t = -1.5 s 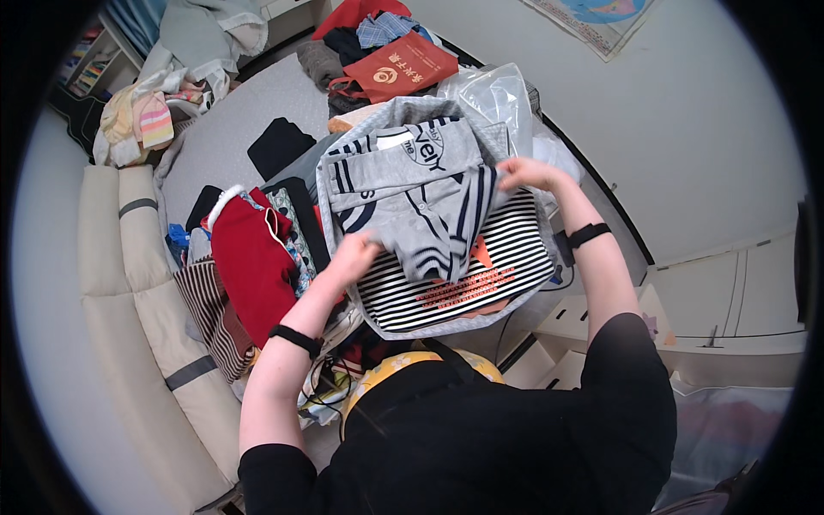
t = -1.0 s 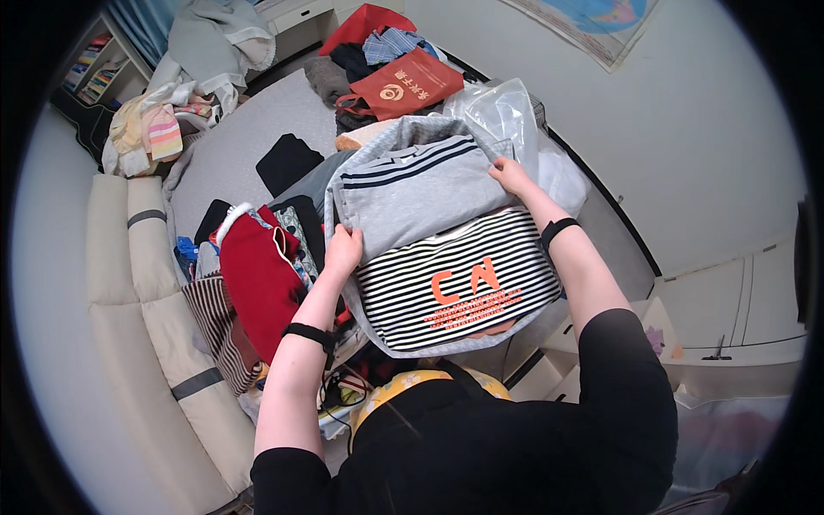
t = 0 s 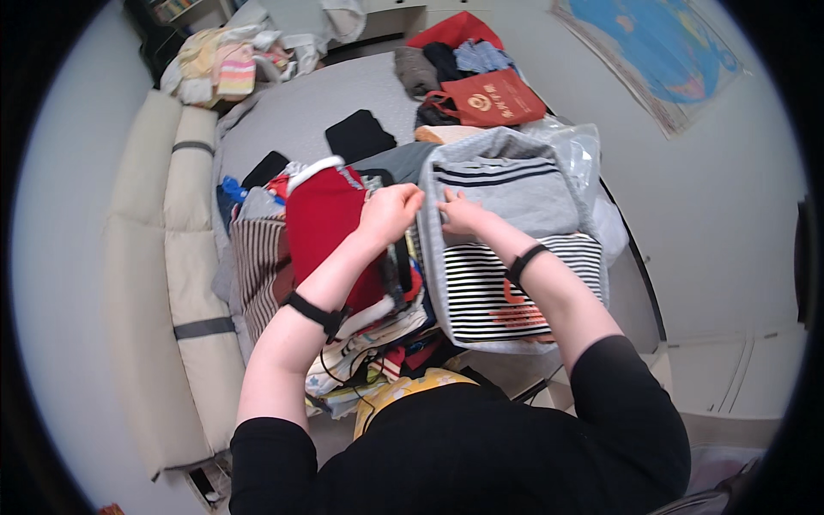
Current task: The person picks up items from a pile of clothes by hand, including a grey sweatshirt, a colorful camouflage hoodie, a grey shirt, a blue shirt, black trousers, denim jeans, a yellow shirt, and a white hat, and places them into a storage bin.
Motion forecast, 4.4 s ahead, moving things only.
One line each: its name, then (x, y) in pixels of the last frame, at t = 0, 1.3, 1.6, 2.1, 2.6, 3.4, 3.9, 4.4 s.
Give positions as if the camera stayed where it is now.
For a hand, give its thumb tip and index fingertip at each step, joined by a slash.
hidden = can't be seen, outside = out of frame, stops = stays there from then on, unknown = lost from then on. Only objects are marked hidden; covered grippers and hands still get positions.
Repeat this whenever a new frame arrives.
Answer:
grey knit sweater: hidden (237, 290) (236, 286) (225, 288) (221, 290) (188, 295) (155, 348) (209, 370)
left hand: (421, 197)/(417, 200) (278, 323)/(278, 325) (278, 313)/(275, 322) (268, 312)/(267, 311) (254, 310)/(249, 309) (219, 301)/(226, 295) (199, 343)/(214, 326) (192, 330)/(204, 307)
right hand: (447, 231)/(432, 203) (297, 356)/(274, 326) (299, 359)/(273, 331) (300, 359)/(271, 331) (299, 356)/(271, 329) (286, 355)/(273, 323) (204, 318)/(210, 309) (277, 330)/(269, 298)

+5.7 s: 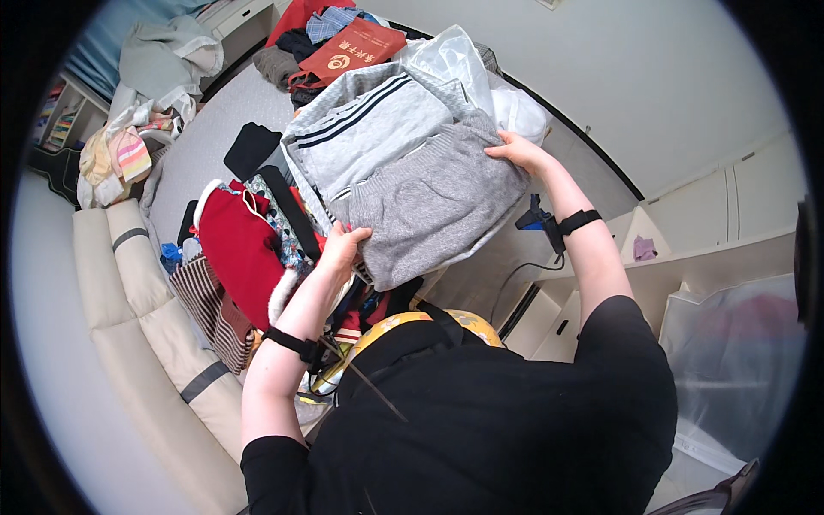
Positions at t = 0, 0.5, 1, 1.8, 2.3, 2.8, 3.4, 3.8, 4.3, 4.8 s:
grey knit sweater: (431, 203) (414, 196) (433, 183) (433, 183) (433, 183) (433, 183) (418, 167) (410, 176) (419, 181) (420, 186)
left hand: (370, 229)/(361, 215) (376, 247)/(368, 223) (346, 262)/(335, 269) (302, 250)/(307, 262) (328, 237)/(340, 248) (376, 210)/(366, 212) (427, 235)/(426, 191) (400, 246)/(406, 205) (405, 252)/(416, 209) (353, 187)/(350, 168)
right hand: (484, 155)/(481, 142) (461, 200)/(454, 149) (520, 157)/(530, 149) (503, 151)/(506, 164) (511, 151)/(514, 162) (500, 164)/(503, 177) (472, 158)/(473, 137) unknown

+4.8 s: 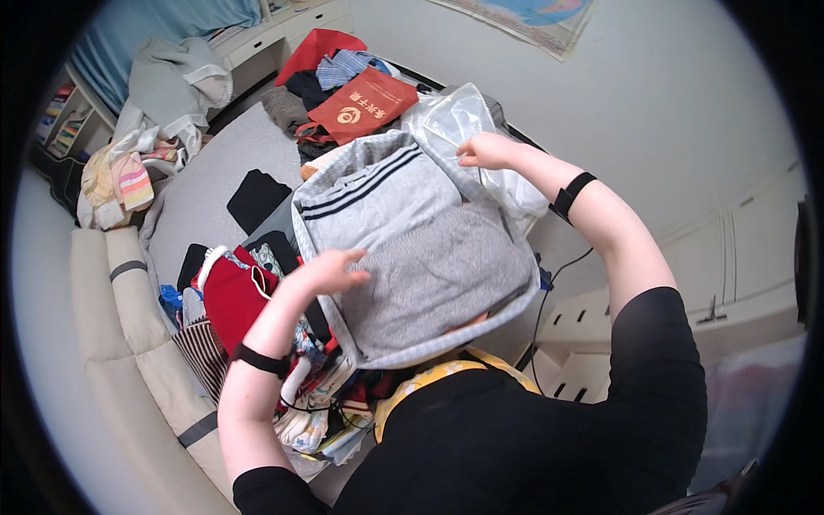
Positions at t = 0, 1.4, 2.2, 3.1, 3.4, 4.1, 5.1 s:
houndstooth fabric storage bin: (415, 247) (401, 257) (393, 241) (400, 246) (400, 246) (415, 246) (408, 240)
left hand: (366, 278)/(362, 253) (280, 192)/(291, 208) (258, 207)/(257, 214) (337, 344)/(344, 343) (332, 358)/(354, 350) (325, 306)/(295, 303) (287, 251)/(265, 255)
right hand: (461, 166)/(460, 157) (398, 146)/(394, 163) (391, 118)/(398, 114) (515, 225)/(501, 238) (527, 249)/(504, 261) (503, 205)/(521, 186) (449, 160)/(462, 144)

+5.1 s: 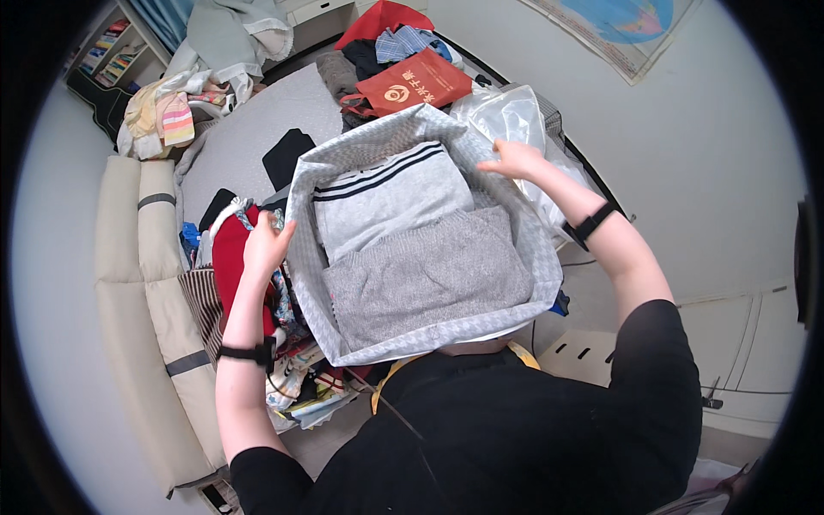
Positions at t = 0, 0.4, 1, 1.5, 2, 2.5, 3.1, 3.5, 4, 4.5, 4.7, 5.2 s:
plain light grey sweatshirt: hidden hidden hidden hidden (202, 328) (202, 328) (202, 328) (202, 328) (201, 323) (174, 343) (164, 362) (155, 383)
left hand: (293, 222)/(274, 221) (274, 184)/(268, 191) (285, 194)/(262, 174) (290, 306)/(282, 279) (261, 385)/(256, 369) (263, 425)/(258, 415) (244, 386)/(248, 384) (248, 363)/(250, 361) (244, 335)/(251, 336) (201, 347)/(210, 339) (190, 363)/(199, 353) (175, 388)/(186, 370)
right hand: (479, 165)/(499, 151) (470, 116)/(480, 122) (460, 124)/(463, 106) (461, 255)/(462, 225) (304, 376)/(301, 359) (262, 402)/(257, 390) (246, 384)/(241, 373) (246, 366)/(235, 349) (247, 369)/(236, 352) (221, 381)/(219, 363) (204, 366)/(220, 369) (182, 377)/(180, 361)

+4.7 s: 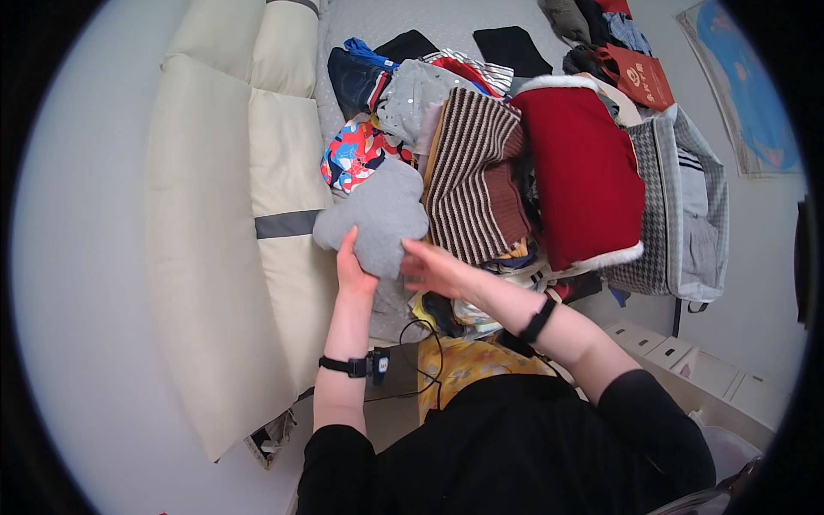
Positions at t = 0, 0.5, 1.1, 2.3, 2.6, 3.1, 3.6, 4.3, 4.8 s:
plain light grey sweatshirt: (376, 216) (460, 269) (719, 298) (651, 162) (696, 179) stops
colorful camouflage Spider-Man hoodie: (359, 154) (359, 154) (359, 154) (359, 154) (359, 154) (359, 154) (359, 154) (371, 169) (396, 200)
left hand: (354, 229)/(366, 216) (325, 270)/(355, 239) (626, 246)/(612, 202) (663, 231)/(667, 222) (577, 187)/(583, 179) (373, 216)/(372, 211) (385, 220)/(378, 224) (377, 190)/(373, 185) (359, 188)/(353, 155)
right hand: (404, 241)/(401, 249) (476, 260)/(456, 227) (709, 286)/(710, 261) (683, 200)/(681, 184) (668, 224)/(661, 197) (546, 262)/(528, 232) (479, 271)/(466, 231) (482, 274)/(468, 234) (504, 230)/(496, 171)

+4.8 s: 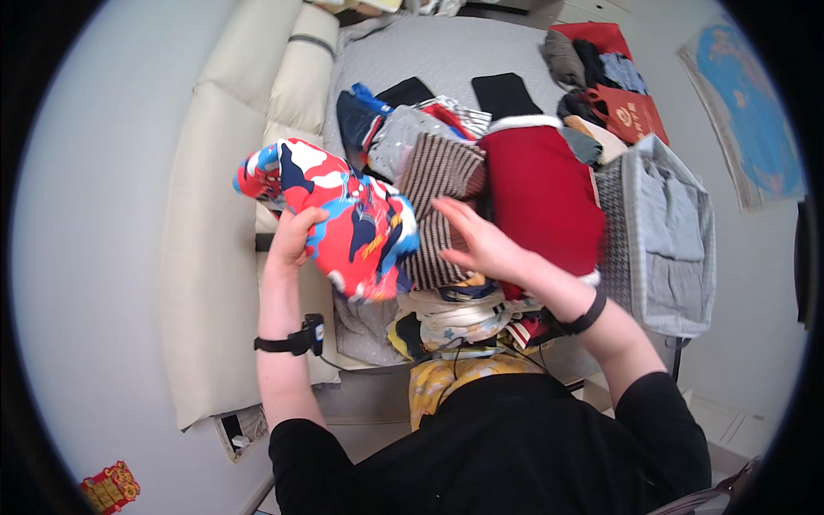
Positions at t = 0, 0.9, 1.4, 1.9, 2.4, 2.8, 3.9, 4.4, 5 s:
colorful camouflage Spider-Man hoodie: (337, 216) (732, 355) (740, 313) (690, 279) (697, 283) (706, 294) (733, 314) (730, 310) (693, 270)
left hand: (325, 210)/(327, 184) (673, 266)/(683, 224) (736, 240)/(735, 225) (649, 221)/(653, 183) (624, 224)/(620, 214) (641, 210)/(635, 201) (665, 294)/(695, 278) (688, 250)/(681, 257) (646, 263)/(625, 227)
right hand: (449, 254)/(441, 201) (679, 294)/(664, 264) (751, 308)/(751, 286) (700, 271)/(698, 261) (714, 252)/(720, 239) (654, 298)/(660, 280) (695, 249)/(682, 243) (664, 308)/(670, 287) (675, 256)/(680, 241)

